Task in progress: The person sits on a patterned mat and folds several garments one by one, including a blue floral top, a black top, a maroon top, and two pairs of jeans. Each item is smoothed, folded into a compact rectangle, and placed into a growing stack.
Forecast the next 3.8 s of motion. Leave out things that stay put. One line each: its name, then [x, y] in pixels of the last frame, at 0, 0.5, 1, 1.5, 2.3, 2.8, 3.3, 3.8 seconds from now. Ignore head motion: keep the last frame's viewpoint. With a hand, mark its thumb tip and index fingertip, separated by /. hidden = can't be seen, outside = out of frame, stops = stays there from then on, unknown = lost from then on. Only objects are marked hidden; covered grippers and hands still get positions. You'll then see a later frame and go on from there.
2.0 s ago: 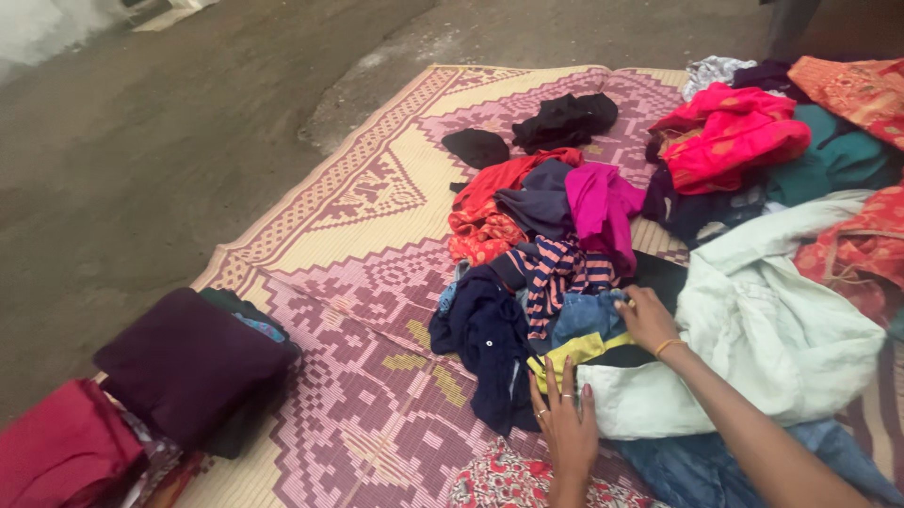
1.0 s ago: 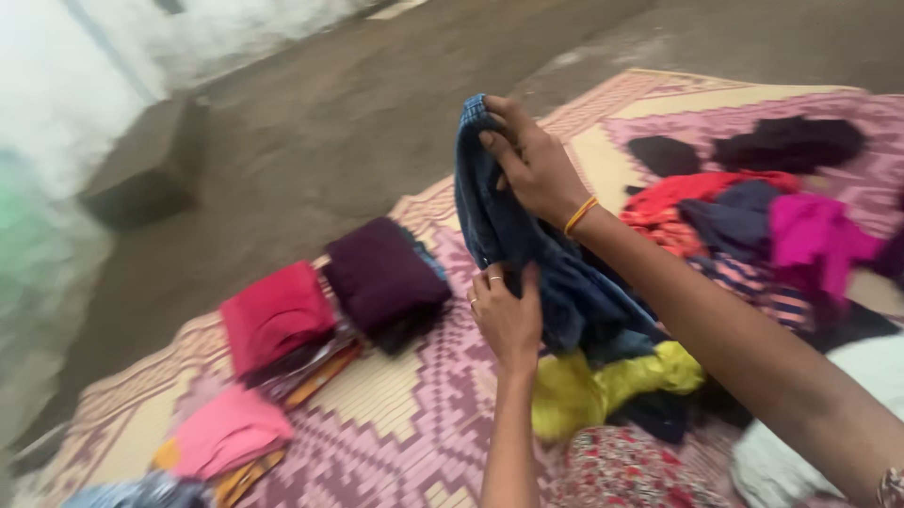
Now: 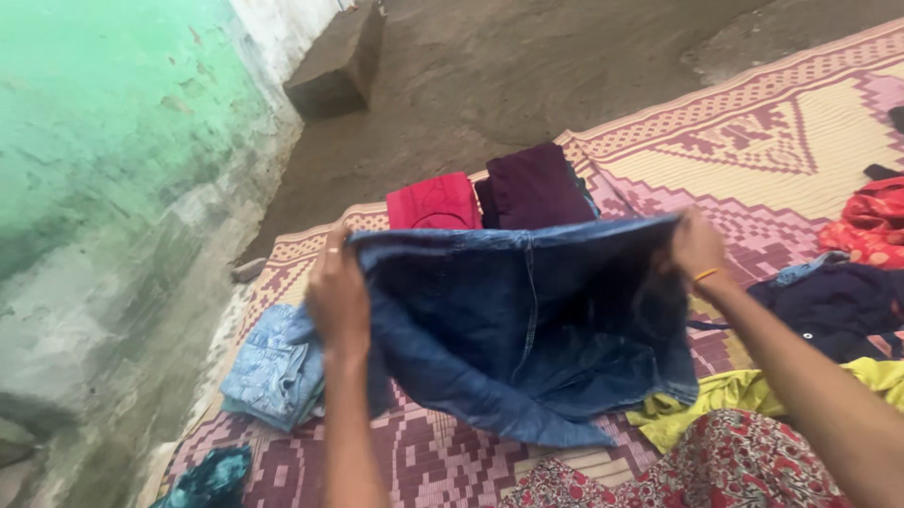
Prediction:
blue denim dress: [523, 325] [565, 246] [604, 345] [600, 355] [582, 342] [588, 327] [599, 308] [593, 314]
left hand: [348, 244]/[344, 225] [376, 202]/[367, 191] [523, 393]/[506, 361] [470, 456]/[488, 415] [464, 436]/[464, 412] [439, 409]/[433, 395] [439, 367]/[434, 349] [437, 370]/[440, 351]
right hand: [681, 219]/[680, 219] [696, 101]/[718, 40] [620, 360]/[615, 340] [592, 430]/[576, 408] [605, 360]/[593, 351] [753, 324]/[760, 292] [768, 262]/[795, 231] [802, 290]/[789, 276]

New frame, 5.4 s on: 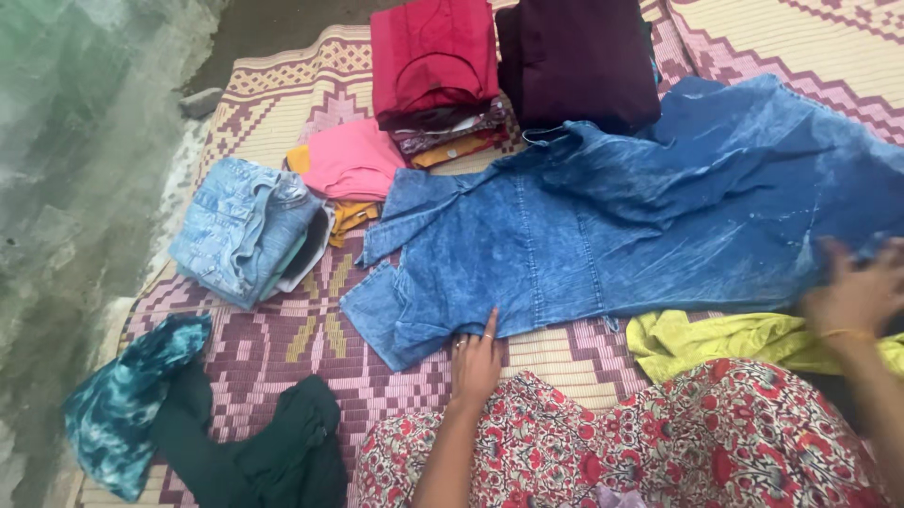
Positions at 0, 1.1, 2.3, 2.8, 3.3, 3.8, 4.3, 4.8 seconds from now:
blue denim dress: [621, 226] [622, 256] [622, 251] [610, 235] [613, 232] [609, 251] [624, 255] [653, 261]
left hand: [498, 343]/[492, 307] [418, 348]/[393, 352] [410, 348]/[402, 329] [425, 308]/[392, 293] [410, 328]/[406, 324] [357, 360]/[349, 357] [508, 370]/[519, 343] [473, 373]/[501, 345]

